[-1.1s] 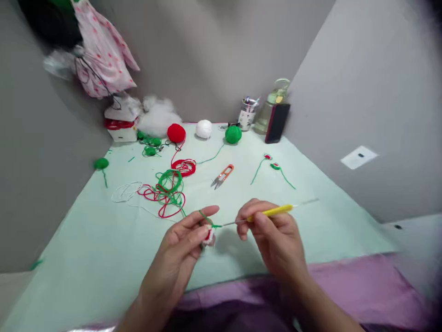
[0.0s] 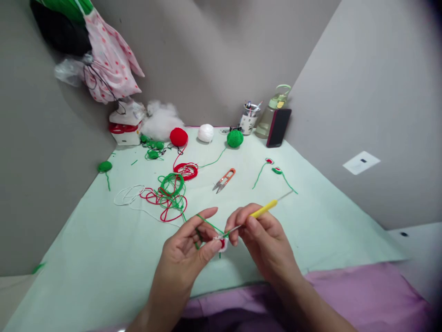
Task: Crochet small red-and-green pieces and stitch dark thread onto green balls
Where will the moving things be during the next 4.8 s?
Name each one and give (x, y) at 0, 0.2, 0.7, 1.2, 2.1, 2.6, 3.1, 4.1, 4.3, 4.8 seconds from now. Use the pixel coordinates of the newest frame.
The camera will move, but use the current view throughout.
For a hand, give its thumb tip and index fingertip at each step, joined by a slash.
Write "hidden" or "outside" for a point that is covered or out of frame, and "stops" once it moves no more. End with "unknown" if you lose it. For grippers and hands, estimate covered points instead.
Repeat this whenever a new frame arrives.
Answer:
yellow-handled crochet hook: (261, 211) (270, 216) (289, 280) (274, 240) (284, 240) (286, 273) (285, 272) (283, 279) (280, 229) (256, 289)
small red, white and green crochet piece: (222, 243) (221, 244) (218, 242) (221, 241) (228, 260) (220, 240) (221, 235) (220, 245) (218, 245) (219, 239)
left hand: (221, 238)/(215, 212) (219, 236)/(214, 211) (217, 233)/(210, 210) (227, 242)/(211, 207) (213, 236)/(224, 223) (204, 226)/(203, 214) (214, 227)/(209, 205) (224, 241)/(221, 210) (221, 238)/(217, 212) (222, 234)/(219, 208)
right hand: (248, 217)/(240, 226) (250, 222)/(241, 231) (240, 259)/(225, 257) (241, 240)/(227, 242) (250, 252)/(235, 257) (236, 249)/(220, 251) (236, 244)/(223, 244) (235, 254)/(222, 251) (253, 236)/(244, 238) (232, 249)/(219, 239)

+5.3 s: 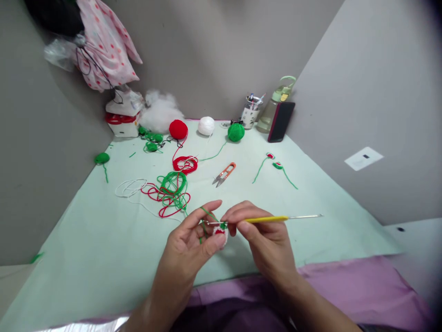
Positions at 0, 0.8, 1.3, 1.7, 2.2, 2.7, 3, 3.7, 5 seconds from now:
yellow-handled crochet hook: (264, 219) (277, 217) (291, 260) (271, 217) (274, 211) (290, 258) (278, 277) (271, 246) (258, 202)
small red, white and green crochet piece: (221, 231) (220, 231) (220, 230) (223, 235) (233, 243) (224, 229) (223, 226) (221, 229) (223, 231)
left hand: (225, 230)/(219, 204) (216, 225)/(217, 209) (216, 225)/(211, 204) (218, 229)/(216, 209) (225, 233)/(230, 207) (211, 225)/(219, 211) (220, 227)/(216, 204) (224, 227)/(215, 197) (217, 224)/(217, 205)
right hand: (236, 224)/(227, 224) (249, 223)/(237, 228) (247, 244)/(229, 243) (246, 223)/(236, 229) (253, 222)/(244, 229) (242, 240)/(229, 240) (232, 242)/(219, 237) (231, 234)/(220, 229) (247, 205)/(240, 218)

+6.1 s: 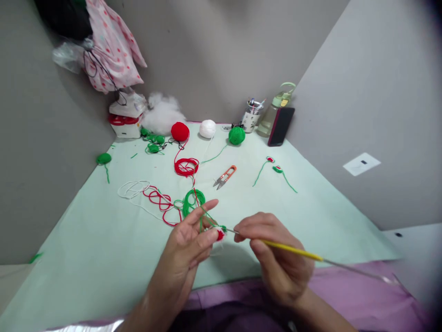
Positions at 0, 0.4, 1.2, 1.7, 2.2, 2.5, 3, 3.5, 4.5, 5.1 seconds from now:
yellow-handled crochet hook: (290, 249) (272, 228) (285, 230) (270, 218) (261, 206) (267, 206) (268, 205) (273, 211) (272, 213) (262, 208)
small red, white and green crochet piece: (220, 234) (225, 232) (221, 231) (225, 235) (244, 246) (246, 247) (246, 243) (237, 248) (233, 251) (229, 248)
left hand: (222, 228)/(217, 203) (223, 232)/(215, 203) (217, 223)/(205, 195) (219, 223)/(213, 196) (210, 223)/(210, 203) (229, 234)/(225, 203) (212, 226)/(214, 201) (232, 240)/(228, 202) (229, 238)/(219, 204) (223, 236)/(213, 202)
right hand: (248, 240)/(235, 237) (245, 227)/(234, 229) (257, 226)/(244, 226) (250, 222)/(241, 226) (261, 209)/(253, 221) (261, 212)/(253, 224) (261, 209)/(254, 222) (257, 218)/(249, 227) (252, 220)/(245, 229) (249, 214)/(241, 225)

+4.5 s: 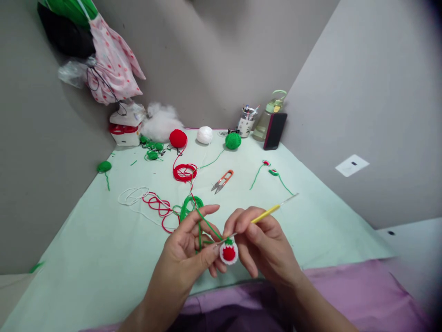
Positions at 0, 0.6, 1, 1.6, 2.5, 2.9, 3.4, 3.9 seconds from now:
yellow-handled crochet hook: (264, 215) (254, 211) (260, 216) (258, 223) (255, 215) (255, 214) (260, 214) (271, 237)
small red, white and green crochet piece: (229, 253) (225, 249) (227, 255) (220, 245) (219, 238) (221, 241) (216, 245) (214, 241)
left hand: (225, 241)/(216, 208) (219, 239)/(210, 206) (214, 238)/(216, 215) (227, 247)/(214, 213) (214, 234)/(210, 226) (217, 236)/(212, 224) (214, 236)/(210, 221) (212, 233)/(206, 222)
right hand: (246, 223)/(239, 231) (243, 217)/(236, 227) (245, 225)/(237, 234) (238, 230)/(227, 236) (239, 220)/(232, 228) (238, 219)/(231, 226) (244, 221)/(234, 229) (241, 239)/(228, 243)

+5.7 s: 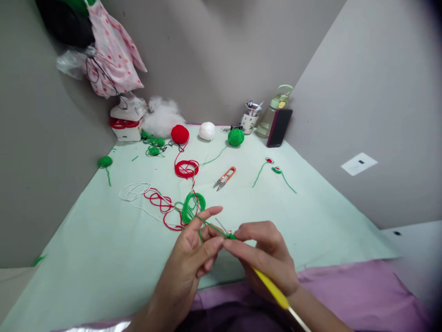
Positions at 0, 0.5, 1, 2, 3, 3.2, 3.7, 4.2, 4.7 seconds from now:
yellow-handled crochet hook: (271, 287) (265, 226) (255, 210) (264, 208) (271, 294) (287, 262) (275, 231) (274, 242) (274, 264)
small red, white and green crochet piece: (229, 240) (230, 233) (239, 233) (243, 230) (237, 240) (230, 238) (229, 235) (227, 233) (225, 233)
loose coil of green yarn: (193, 206) (194, 205) (194, 213) (203, 214) (196, 205) stops
left hand: (227, 231)/(220, 212) (225, 227)/(219, 223) (158, 183)/(155, 179) (45, 192)/(147, 233) (238, 232)/(227, 199) (233, 229)/(227, 200) (229, 229)/(224, 202) (234, 229)/(221, 194) (232, 227)/(219, 197)
right hand: (230, 255)/(225, 244) (237, 226)/(231, 226) (243, 218)/(237, 224) (250, 218)/(243, 221) (237, 254)/(231, 247) (246, 247)/(238, 238) (242, 227)/(233, 228) (236, 231)/(231, 227) (234, 241)/(229, 230)

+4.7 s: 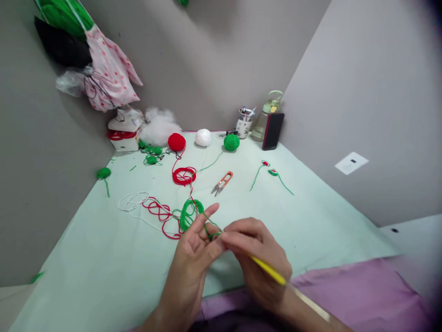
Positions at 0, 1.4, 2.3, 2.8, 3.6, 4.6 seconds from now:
yellow-handled crochet hook: (268, 269) (274, 220) (285, 284) (282, 296) (276, 225) (276, 238)
left hand: (227, 234)/(215, 204) (221, 233)/(216, 210) (213, 225)/(205, 204) (218, 232)/(211, 211) (218, 236)/(215, 208) (214, 231)/(216, 209)
right hand: (231, 248)/(223, 237) (252, 224)/(241, 230) (238, 256)/(224, 250) (237, 258)/(224, 248) (251, 233)/(240, 237) (248, 235)/(238, 234)

